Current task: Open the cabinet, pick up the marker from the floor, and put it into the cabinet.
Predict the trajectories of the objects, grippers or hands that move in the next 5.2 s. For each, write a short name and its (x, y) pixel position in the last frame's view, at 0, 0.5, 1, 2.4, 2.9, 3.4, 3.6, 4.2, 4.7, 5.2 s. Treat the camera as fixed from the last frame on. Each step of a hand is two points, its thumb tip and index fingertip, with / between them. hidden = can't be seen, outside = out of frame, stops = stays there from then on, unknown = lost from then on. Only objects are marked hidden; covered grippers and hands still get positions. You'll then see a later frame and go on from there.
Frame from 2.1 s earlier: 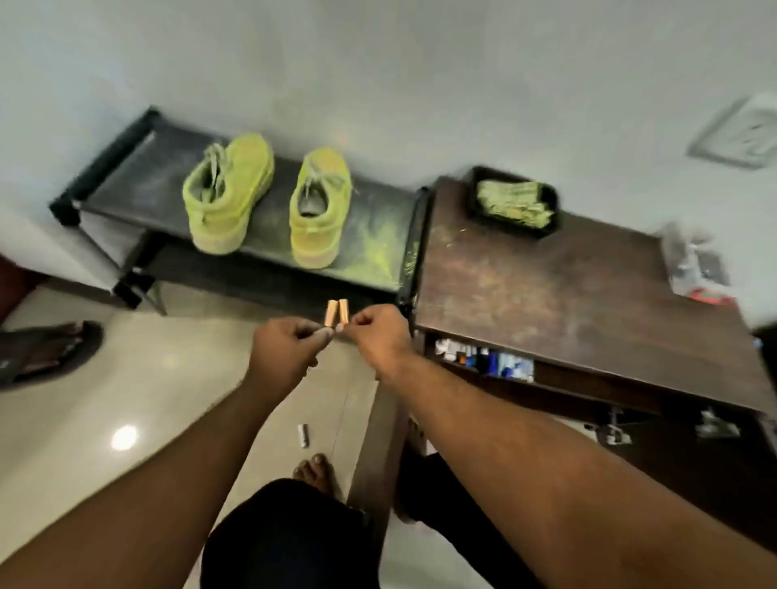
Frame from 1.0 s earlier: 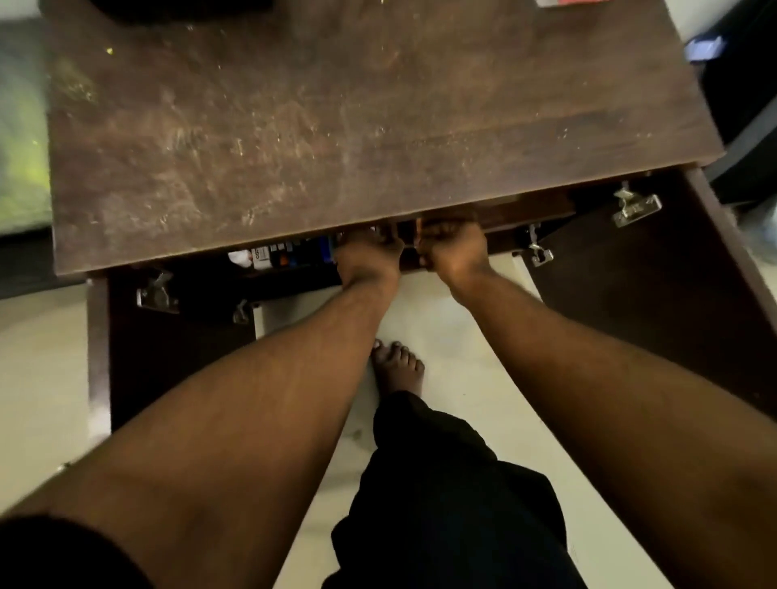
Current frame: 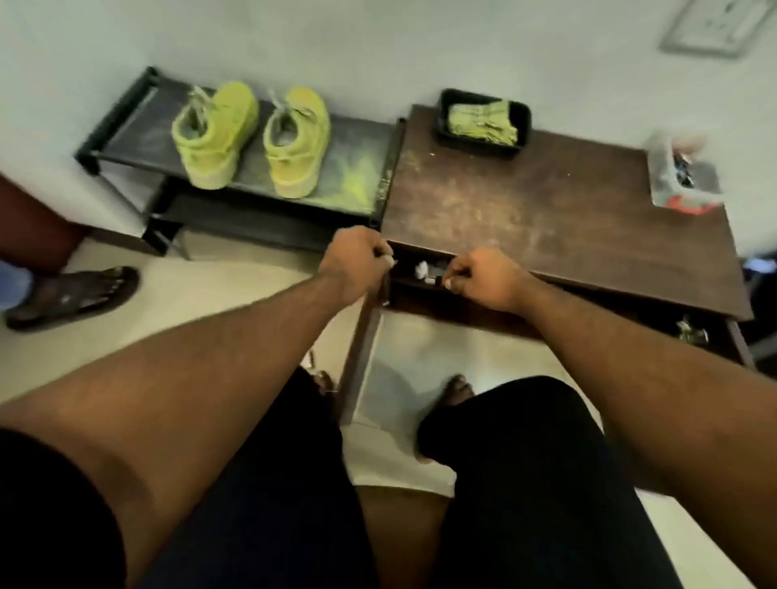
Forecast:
orange battery: hidden (211, 367) (240, 370) (534, 317) (532, 305) (531, 295) stops
white battery: (305, 357) (305, 357) (306, 360) (595, 343) (562, 316) (538, 296) stops
left hand: (386, 260)/(390, 259) (178, 366)/(179, 362) (245, 373)/(244, 379) (535, 328)/(531, 338) unknown
right hand: (453, 282)/(447, 287) (261, 319)/(262, 323) (304, 367)/(304, 361) (587, 359)/(592, 351) unknown

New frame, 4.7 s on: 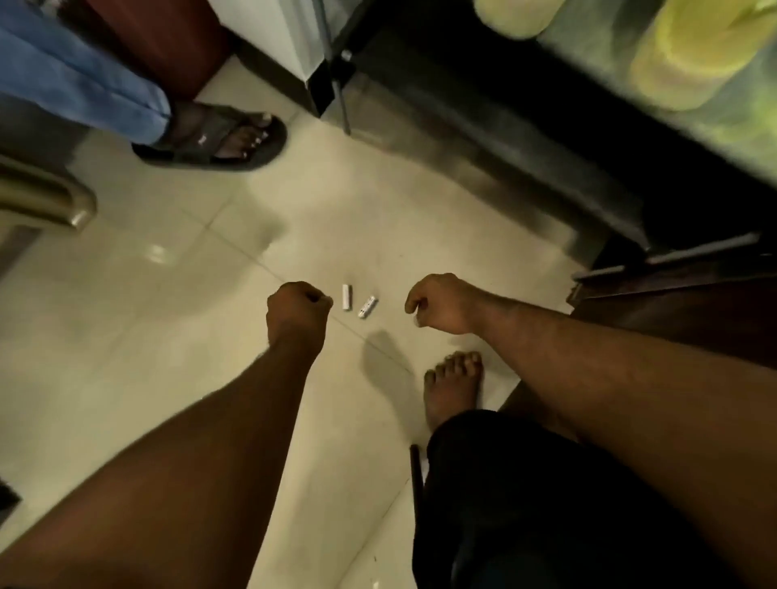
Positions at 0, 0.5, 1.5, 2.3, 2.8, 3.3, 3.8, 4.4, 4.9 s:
white battery: (346, 296) (350, 294) outside outside outside stops
white printed battery: (368, 307) (369, 319) hidden outside outside outside stops
left wooden cabinet door: (656, 328) (656, 328) (656, 328) (656, 328) (656, 328) (656, 328) (516, 315) (550, 334) (689, 391)
left hand: (328, 300)/(327, 306) (349, 300)/(345, 307) outside outside unknown
right hand: (420, 321)/(409, 310) (367, 326)/(361, 318) outside outside unknown

